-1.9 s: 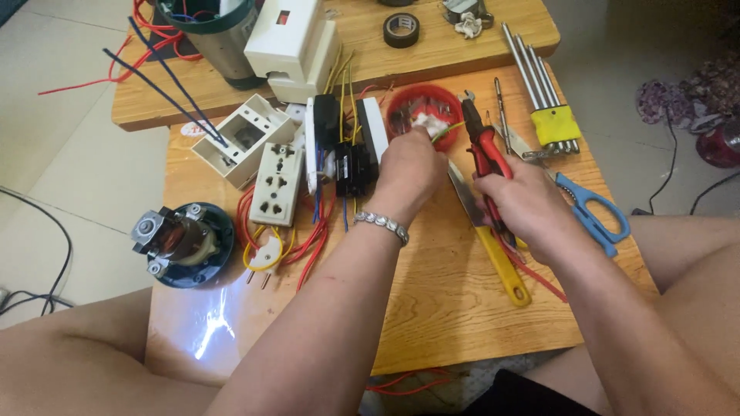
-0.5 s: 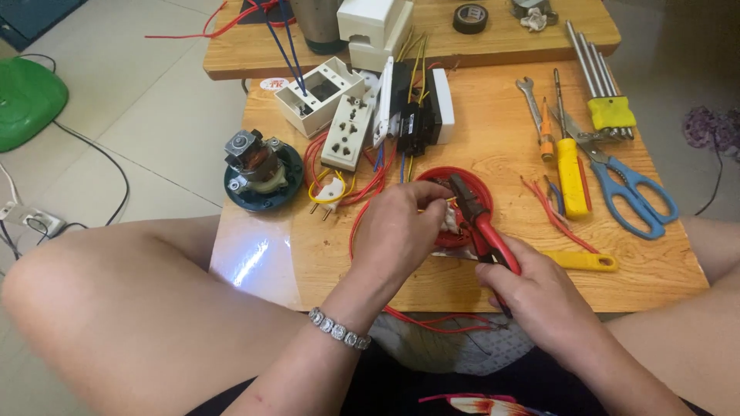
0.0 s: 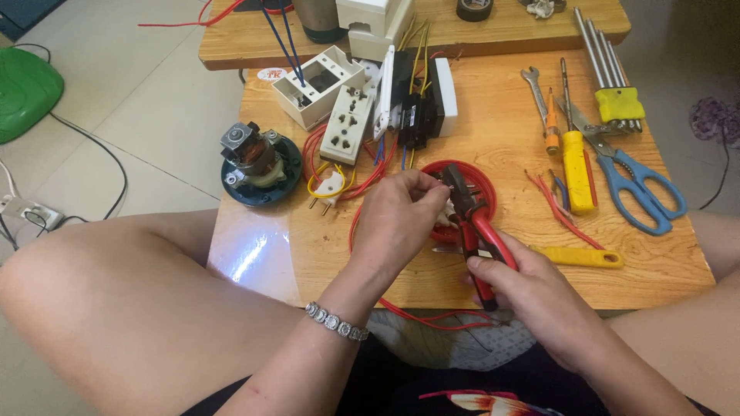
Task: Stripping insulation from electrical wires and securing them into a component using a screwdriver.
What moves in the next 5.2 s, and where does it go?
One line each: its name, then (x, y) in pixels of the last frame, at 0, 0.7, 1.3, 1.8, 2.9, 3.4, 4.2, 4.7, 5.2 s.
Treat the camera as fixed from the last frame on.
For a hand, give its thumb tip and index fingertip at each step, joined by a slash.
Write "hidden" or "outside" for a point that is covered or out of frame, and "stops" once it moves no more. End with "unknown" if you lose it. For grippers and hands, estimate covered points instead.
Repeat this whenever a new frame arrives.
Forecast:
red-handled pliers: (474, 223) (481, 231) (479, 228) (476, 230) (479, 228) (472, 223) (472, 218) (488, 213) (477, 213)
left hand: (440, 192)/(439, 202) (453, 204)/(450, 213) (448, 202)/(448, 212) (447, 200)/(448, 209) (446, 198)/(449, 203) (442, 190)/(441, 200) (432, 189)/(436, 196) (436, 178)/(437, 176) (434, 173)/(437, 174)
right hand: (479, 262)/(463, 254) (475, 267)/(466, 274) (477, 264)/(471, 271) (470, 263)/(456, 266) (472, 255)/(468, 274) (466, 256)/(460, 266) (472, 239)/(461, 254) (482, 236)/(477, 246) (471, 241)/(472, 253)

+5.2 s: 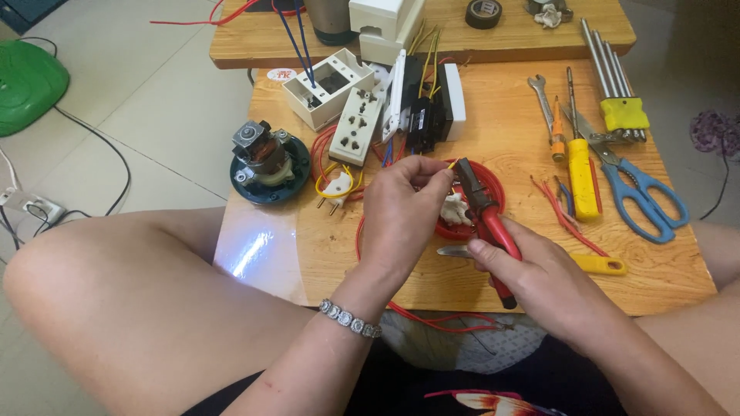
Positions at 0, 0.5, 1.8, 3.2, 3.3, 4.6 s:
red-handled pliers: (486, 216) (487, 215) (480, 212) (505, 196) (507, 195) (493, 214)
short yellow wire: (451, 165) (454, 168) (453, 162) (448, 152) (446, 151) (451, 165)
left hand: (444, 176)/(447, 176) (446, 176)/(451, 180) (448, 174)/(448, 175) (446, 164)/(453, 146) (443, 163)/(450, 148) (448, 172)/(451, 170)
right hand: (479, 244)/(480, 257) (477, 244)/(475, 246) (473, 243)/(461, 239) (495, 219)/(478, 218) (495, 218)/(478, 219) (487, 245)/(484, 240)

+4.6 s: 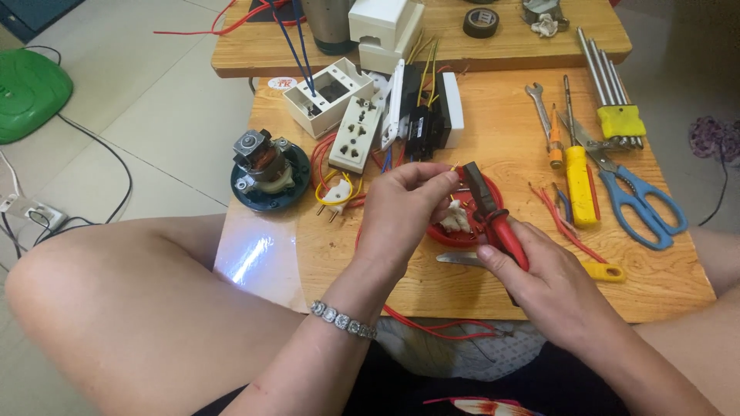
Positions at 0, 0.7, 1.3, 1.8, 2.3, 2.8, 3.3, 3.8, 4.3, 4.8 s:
left hand: (449, 178)/(452, 176) (456, 184)/(454, 185) (455, 186)/(450, 188) (452, 187)/(448, 190) (448, 186)/(446, 185) (450, 190)/(447, 191) (444, 189)/(442, 191) (447, 190)/(443, 188) (450, 189)/(444, 188) (446, 180)/(449, 177)
right hand: (488, 251)/(485, 245) (485, 252)/(491, 243) (485, 254)/(488, 246) (488, 256)/(492, 234) (488, 252)/(481, 250) (485, 256)/(479, 258) (477, 256)/(485, 226) (482, 256)/(490, 212) (481, 253)/(486, 240) (487, 250)/(479, 240)

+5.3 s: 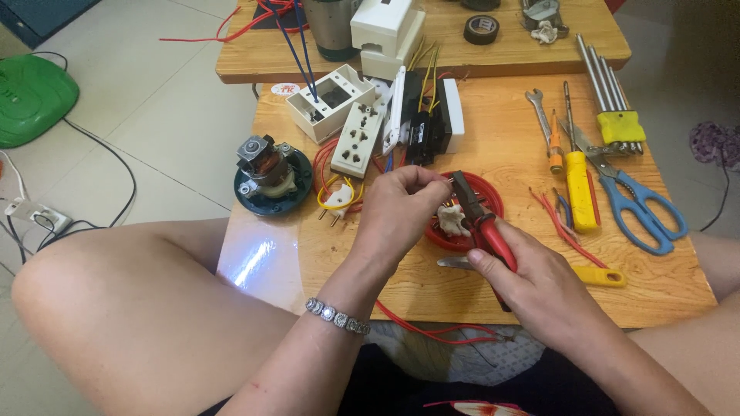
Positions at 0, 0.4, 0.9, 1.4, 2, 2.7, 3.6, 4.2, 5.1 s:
red-handled pliers: (481, 225) (481, 224) (478, 221) (542, 190) (526, 183) stops
short yellow wire: hidden hidden hidden (463, 187) (480, 177) (538, 150) (516, 217) (567, 211) hidden
short red wires: (564, 232) (564, 232) (564, 232) (564, 232) (564, 232) (564, 232) (564, 232) (564, 232) (501, 179)
left hand: (442, 187)/(445, 193) (440, 188)/(444, 196) (438, 188)/(442, 198) (448, 183)/(450, 189) (482, 134)/(473, 138) (504, 134)/(498, 141) (514, 190)/(517, 189) (493, 200)/(492, 198) (500, 184)/(504, 180)
right hand: (478, 253)/(474, 239) (476, 254)/(474, 242) (476, 250)/(479, 230) (537, 200)/(541, 201) (507, 170)/(503, 176) (539, 175)/(531, 190) (525, 234)/(514, 235) (587, 228)/(594, 234) (531, 221)/(532, 222)

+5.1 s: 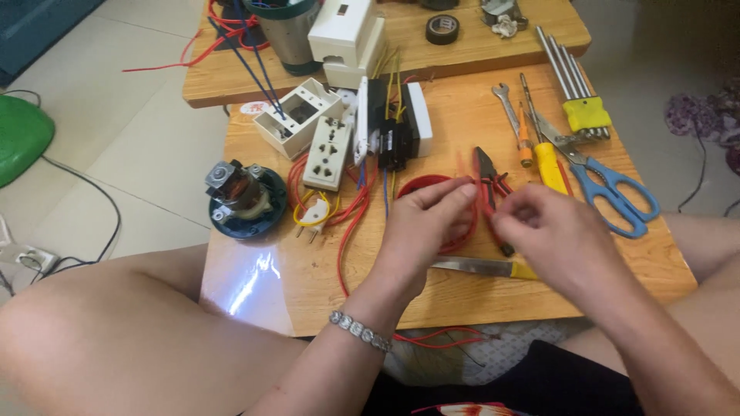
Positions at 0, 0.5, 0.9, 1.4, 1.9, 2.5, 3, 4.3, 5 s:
red dish of screws: (439, 214) (439, 214) (440, 215) (434, 216) (471, 239) (460, 237) stops
yellow-handled knife: (503, 268) (503, 268) (503, 268) (520, 274) (518, 161) (482, 143) stops
short red wires: (472, 185) (454, 197) (545, 204) stops
small orange screwdriver: (524, 134) (524, 134) (524, 134) (524, 134) (524, 134) (524, 134) (524, 134) (524, 134) (508, 118)
white faceplate: (362, 120) (362, 120) (362, 120) (362, 120) (362, 120) (362, 120) (376, 124) (495, 87) (495, 87)
cream socket strip: (327, 154) (327, 154) (327, 154) (327, 154) (327, 154) (316, 147) (296, 119) (350, 127) (349, 149)
left hand: (467, 193)/(473, 187) (444, 185)/(452, 185) (408, 211)/(395, 197) (398, 224)/(394, 205) (428, 235)/(417, 219) (328, 187)/(279, 144) (299, 135)/(282, 135) (365, 163)/(324, 126) (326, 172)/(320, 150)
right hand: (502, 225)/(504, 225) (481, 232)/(477, 224) (552, 215)/(562, 207) (533, 292)/(525, 272) (520, 179)/(531, 165) (431, 150)/(429, 140) (378, 151)/(391, 151) (566, 180)/(578, 181) (522, 143)/(533, 141)

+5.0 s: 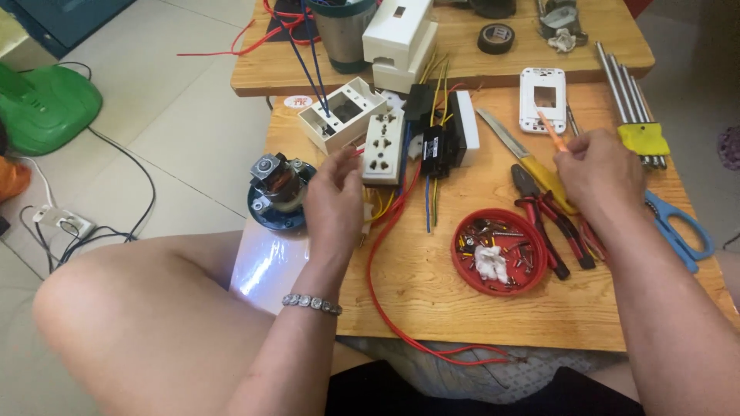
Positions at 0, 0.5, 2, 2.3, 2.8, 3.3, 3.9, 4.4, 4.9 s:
yellow-handled screwdriver: (573, 125) (573, 125) (557, 174) (541, 179) (539, 225) (558, 252) (542, 240) (555, 296) (558, 282)
small orange screwdriver: (554, 133) (564, 171) stops
black breaker with wires: (435, 151) (435, 151) (435, 151) (435, 151) (433, 148) (424, 177) (402, 170) (419, 181) (424, 182)
white plug with yellow wire: (368, 214) (361, 216) (355, 179) (354, 193) (353, 219) stops
left hand: (358, 172)/(352, 149) (379, 233)/(342, 206) (360, 202)/(340, 164) (385, 188)/(388, 153) (444, 160)/(415, 155) (420, 169)/(442, 182) (410, 172)/(414, 175) (400, 172)/(428, 180) (406, 172)/(432, 182)
right hand: (561, 158)/(572, 156) (560, 169)/(565, 151) (567, 189)/(566, 193) (540, 204)/(544, 202) (549, 246)/(541, 248) (552, 286)/(567, 273) (545, 274)/(545, 251) (588, 327)/(573, 302) (597, 302)/(578, 284)

